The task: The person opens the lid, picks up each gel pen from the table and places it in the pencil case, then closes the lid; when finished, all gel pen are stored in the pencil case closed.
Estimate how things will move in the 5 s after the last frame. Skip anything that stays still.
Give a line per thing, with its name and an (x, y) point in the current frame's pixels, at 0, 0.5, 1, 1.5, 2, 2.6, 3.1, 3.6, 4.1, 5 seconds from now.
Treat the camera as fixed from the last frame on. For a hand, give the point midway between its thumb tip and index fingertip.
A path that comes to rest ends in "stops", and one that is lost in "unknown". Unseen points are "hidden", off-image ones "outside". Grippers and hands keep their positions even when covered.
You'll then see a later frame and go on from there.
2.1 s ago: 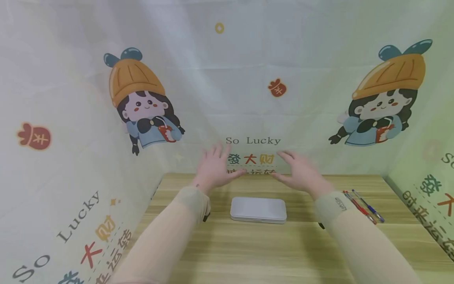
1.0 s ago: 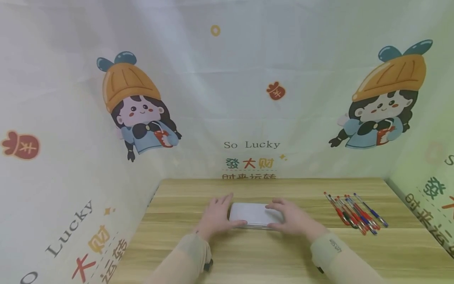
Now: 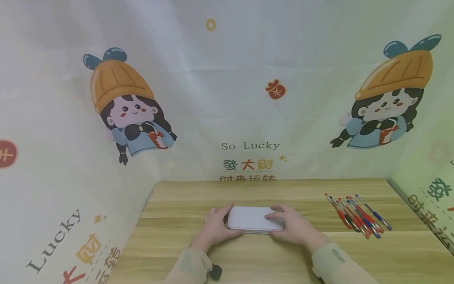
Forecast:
right hand: (260, 219) (259, 220) (260, 219) (262, 208) (262, 190) (261, 181) (262, 181) (269, 180) (311, 181) (362, 205)

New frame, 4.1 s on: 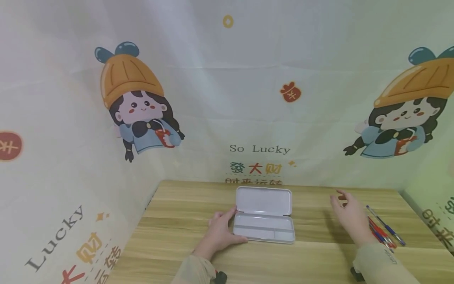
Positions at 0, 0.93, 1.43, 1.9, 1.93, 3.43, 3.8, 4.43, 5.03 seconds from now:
blue gel pen: (386, 226) (386, 226) (384, 224) hidden hidden (293, 201) (280, 205) (266, 213) (265, 216)
right hand: (321, 188) (373, 216) (373, 225) unknown

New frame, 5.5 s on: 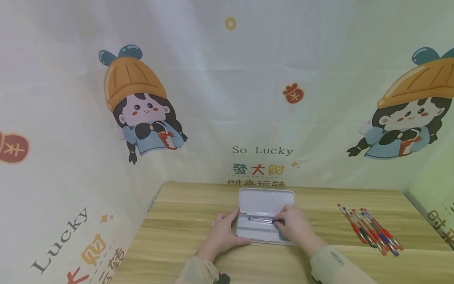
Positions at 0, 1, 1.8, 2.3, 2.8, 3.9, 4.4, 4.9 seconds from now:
red gel pen: (384, 230) (384, 230) (384, 230) (384, 230) (382, 229) (381, 227) (355, 212) (321, 208)
right hand: (266, 217) (312, 197) (364, 208) (374, 220) (371, 226) (369, 225) (346, 207) (314, 205)

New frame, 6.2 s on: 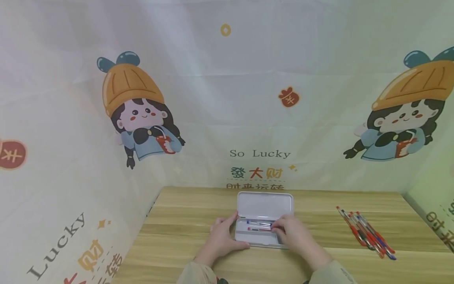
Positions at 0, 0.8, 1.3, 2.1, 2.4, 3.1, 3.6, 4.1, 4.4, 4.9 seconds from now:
red gel pen: (375, 233) (375, 233) (375, 233) (375, 233) (375, 232) (373, 231) (372, 230) (375, 231) (375, 231) (364, 221)
right hand: (264, 224) (266, 220) (283, 209) (311, 203) (326, 205) (356, 217) (359, 225) (360, 227) (361, 227) (349, 215)

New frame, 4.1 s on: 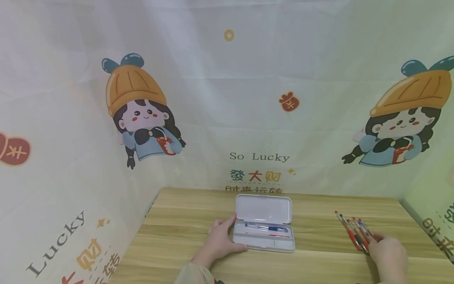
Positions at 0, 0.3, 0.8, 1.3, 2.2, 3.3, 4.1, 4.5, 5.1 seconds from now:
red gel pen: (372, 236) (372, 236) (361, 226) (334, 214) (288, 220) (266, 231) stops
right hand: (357, 232) (359, 232) (346, 219) (322, 212) (281, 217) (259, 226) (261, 222) (274, 212) (298, 206)

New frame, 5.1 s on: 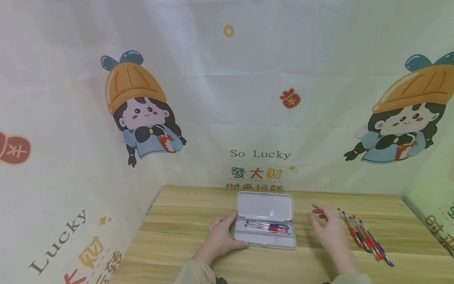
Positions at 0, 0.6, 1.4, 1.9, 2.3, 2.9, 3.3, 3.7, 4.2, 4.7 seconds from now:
blue gel pen: (377, 244) (377, 244) (377, 244) (377, 244) (367, 235) (368, 235) (367, 237) (367, 235) (349, 224) (315, 221)
right hand: (299, 204) (318, 205) (349, 214) (356, 225) (354, 230) (354, 230) (354, 232) (354, 230) (332, 213) (300, 212)

